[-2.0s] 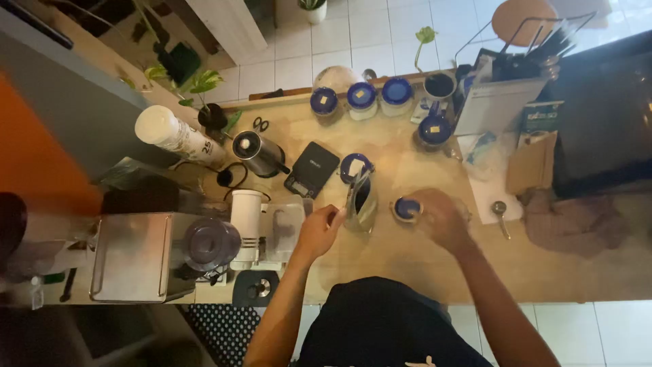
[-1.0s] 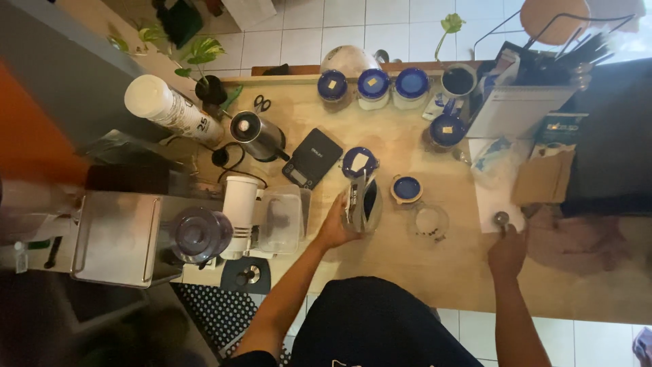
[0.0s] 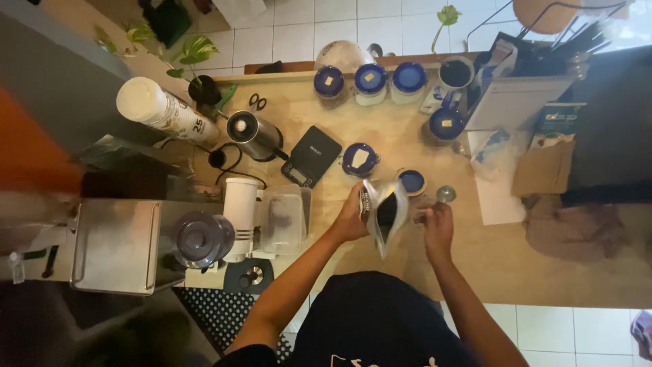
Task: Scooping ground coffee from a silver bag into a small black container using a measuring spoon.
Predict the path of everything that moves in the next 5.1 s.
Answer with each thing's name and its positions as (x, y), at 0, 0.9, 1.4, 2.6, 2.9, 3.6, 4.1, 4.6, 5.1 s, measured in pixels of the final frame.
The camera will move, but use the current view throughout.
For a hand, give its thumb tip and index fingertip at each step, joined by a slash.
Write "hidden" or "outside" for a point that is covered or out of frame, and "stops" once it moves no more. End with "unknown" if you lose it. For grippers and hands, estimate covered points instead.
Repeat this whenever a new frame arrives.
silver coffee bag: (383, 214) (380, 222) (374, 210) (370, 219) (366, 217) (372, 213) (378, 210) (375, 207) (361, 203)
metal measuring spoon: (440, 201) (436, 198) (429, 214) hidden hidden (402, 222) (407, 213) (411, 206) (414, 199)
left hand: (383, 230)/(370, 183) (367, 252)/(366, 187) (368, 243)/(364, 190) (368, 253)/(347, 203) (362, 241)/(353, 207) (330, 206)/(356, 217) (334, 203)/(350, 201) (333, 198)/(343, 195) (325, 200)/(349, 198)
right hand: (431, 209)/(433, 203) (433, 209)/(429, 205) (446, 218)/(452, 219) (390, 221)/(396, 219) (386, 208)/(387, 212) (399, 219)/(411, 236) (413, 221)/(420, 225) (400, 233)/(408, 226) (428, 184)/(418, 185)

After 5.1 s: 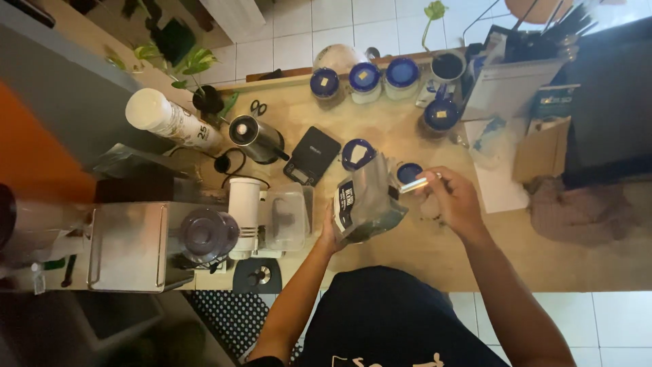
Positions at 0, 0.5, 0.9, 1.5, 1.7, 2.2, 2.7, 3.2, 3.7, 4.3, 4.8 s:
silver coffee bag: (366, 202) (363, 211) (351, 222) (349, 219) (351, 215) (372, 211) (372, 219) (365, 207) (357, 208) (361, 213) (362, 212)
metal measuring spoon: (412, 186) (448, 189) (440, 220) (438, 207) (436, 193) (429, 193) (422, 193) (413, 193) (442, 176) (430, 191) (433, 195)
small open glass jar: (432, 206) (432, 206) (432, 206) (428, 199) (420, 190) (422, 184) stops
blue lid with tan rim: (410, 174) (410, 174) (410, 174) (402, 171) (392, 165) (393, 160) stops
left hand: (331, 200)/(355, 198) (328, 201)/(351, 203) (327, 220)/(347, 221) (351, 202)/(360, 195) (363, 214)/(361, 187) (341, 206)/(348, 193) (342, 207)/(350, 194) (333, 199)/(356, 198) (334, 201)/(356, 203) (338, 203)/(358, 207) (342, 202)/(359, 209)
right hand: (427, 174)/(417, 176) (477, 180)/(465, 181) (455, 230)/(448, 229) (447, 218)/(444, 211) (452, 193)/(447, 192) (404, 218)/(402, 215) (406, 230)/(409, 220) (429, 184)/(420, 181) (472, 172)/(462, 170) (441, 203)/(436, 199) (466, 197)/(458, 205)

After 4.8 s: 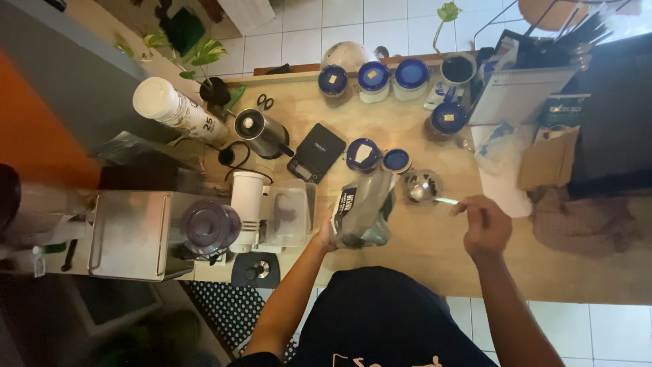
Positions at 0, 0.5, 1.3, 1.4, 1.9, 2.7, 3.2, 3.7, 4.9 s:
silver coffee bag: (363, 211) (376, 215) (384, 209) (383, 207) (364, 207) (356, 211) (374, 214) (386, 223) (407, 241)
metal measuring spoon: (436, 198) hidden hidden hidden (446, 183) (449, 180) hidden hidden (479, 230)
left hand: (343, 199)/(360, 207) (337, 193)/(354, 202) (340, 189)/(361, 198) (341, 190)/(360, 198) (335, 197)/(356, 200) (338, 199)/(354, 204) (342, 194)/(356, 207) (342, 203)/(367, 207) (376, 242)/(393, 235)
right hand: (469, 201)/(460, 209) (408, 227)/(412, 228) (421, 202)/(419, 210) (433, 192)/(426, 197) (480, 179)/(469, 178) (465, 191)/(459, 188) (418, 225)/(410, 220) (417, 253)/(424, 244) (511, 219)/(499, 219)

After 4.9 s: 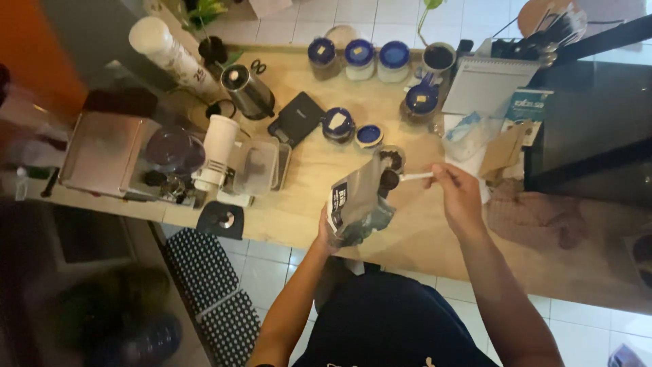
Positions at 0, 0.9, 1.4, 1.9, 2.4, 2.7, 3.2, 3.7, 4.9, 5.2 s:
silver coffee bag: (359, 202) (340, 206) (345, 197) (343, 178) (339, 190) (340, 182) (357, 187) (370, 198) (361, 199) (352, 202)
metal measuring spoon: (407, 177) (395, 160) (383, 166) (387, 165) (390, 168) (394, 164) (397, 163) hidden (411, 162) (419, 156)
left hand: (329, 196)/(349, 196) (317, 206)/(336, 207) (324, 192)/(343, 193) (336, 169)/(348, 169) (345, 214)/(341, 191) (340, 194)/(345, 176) (345, 174)/(361, 162) (330, 176)/(354, 185) (327, 192)/(349, 196) (323, 191)/(346, 197)
right hand: (435, 168)/(426, 168) (402, 170)/(399, 170) (391, 173)/(387, 175) (396, 177)/(390, 176) (401, 178)/(399, 179) (406, 175)/(401, 172) (418, 163)/(415, 160) (412, 211)/(415, 207) (435, 145)/(425, 150) (445, 145)/(436, 148)

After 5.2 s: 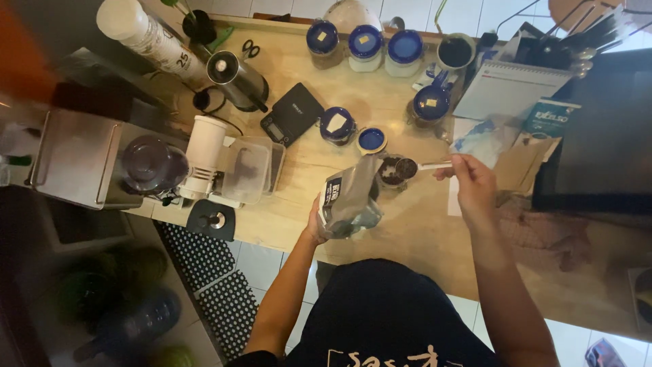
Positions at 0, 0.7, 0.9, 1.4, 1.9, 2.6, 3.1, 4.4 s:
silver coffee bag: (349, 200) (348, 201) (347, 200) (363, 199) (366, 202) (362, 197) (358, 196) (351, 196)
metal measuring spoon: (425, 166) (414, 162) (422, 169) hidden hidden (411, 195) (419, 185) (430, 164)
right hand: (456, 158)/(445, 159) (428, 175)/(420, 171) (454, 171)/(444, 170) (380, 209)/(387, 209) (389, 222)/(404, 222) (426, 184)/(414, 188) (454, 172)/(439, 174) (456, 173)/(448, 170)

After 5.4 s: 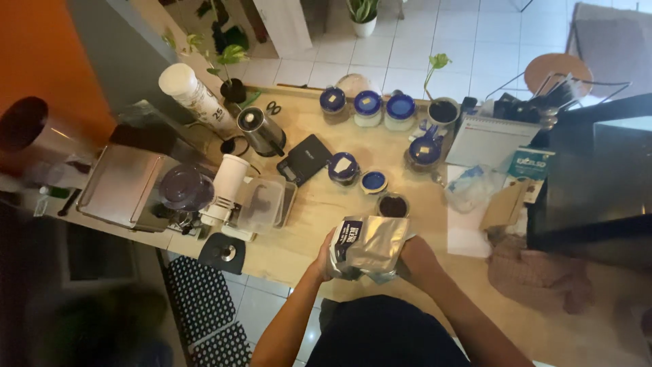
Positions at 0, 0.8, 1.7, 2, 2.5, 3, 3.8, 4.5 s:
silver coffee bag: (370, 246) (361, 254) (338, 255) (324, 250) (318, 237) (317, 230) (329, 231) (395, 260)
metal measuring spoon: hidden hidden (403, 220) (410, 198) (386, 200) (357, 222) (349, 228) hidden
left hand: (331, 227)/(354, 235) (326, 236)/(349, 241) (309, 250)/(329, 246) (296, 241)/(319, 244) (291, 220)/(315, 227) (298, 212)/(314, 221) (311, 224)/(333, 234) (367, 234)/(388, 242)
right hand: (379, 249)/(391, 251) (394, 253)/(387, 252) (432, 215)/(421, 213) (428, 204)/(424, 199) (392, 216)/(388, 209) (380, 235)/(371, 235) (370, 234)/(364, 235) (431, 262)/(433, 268)

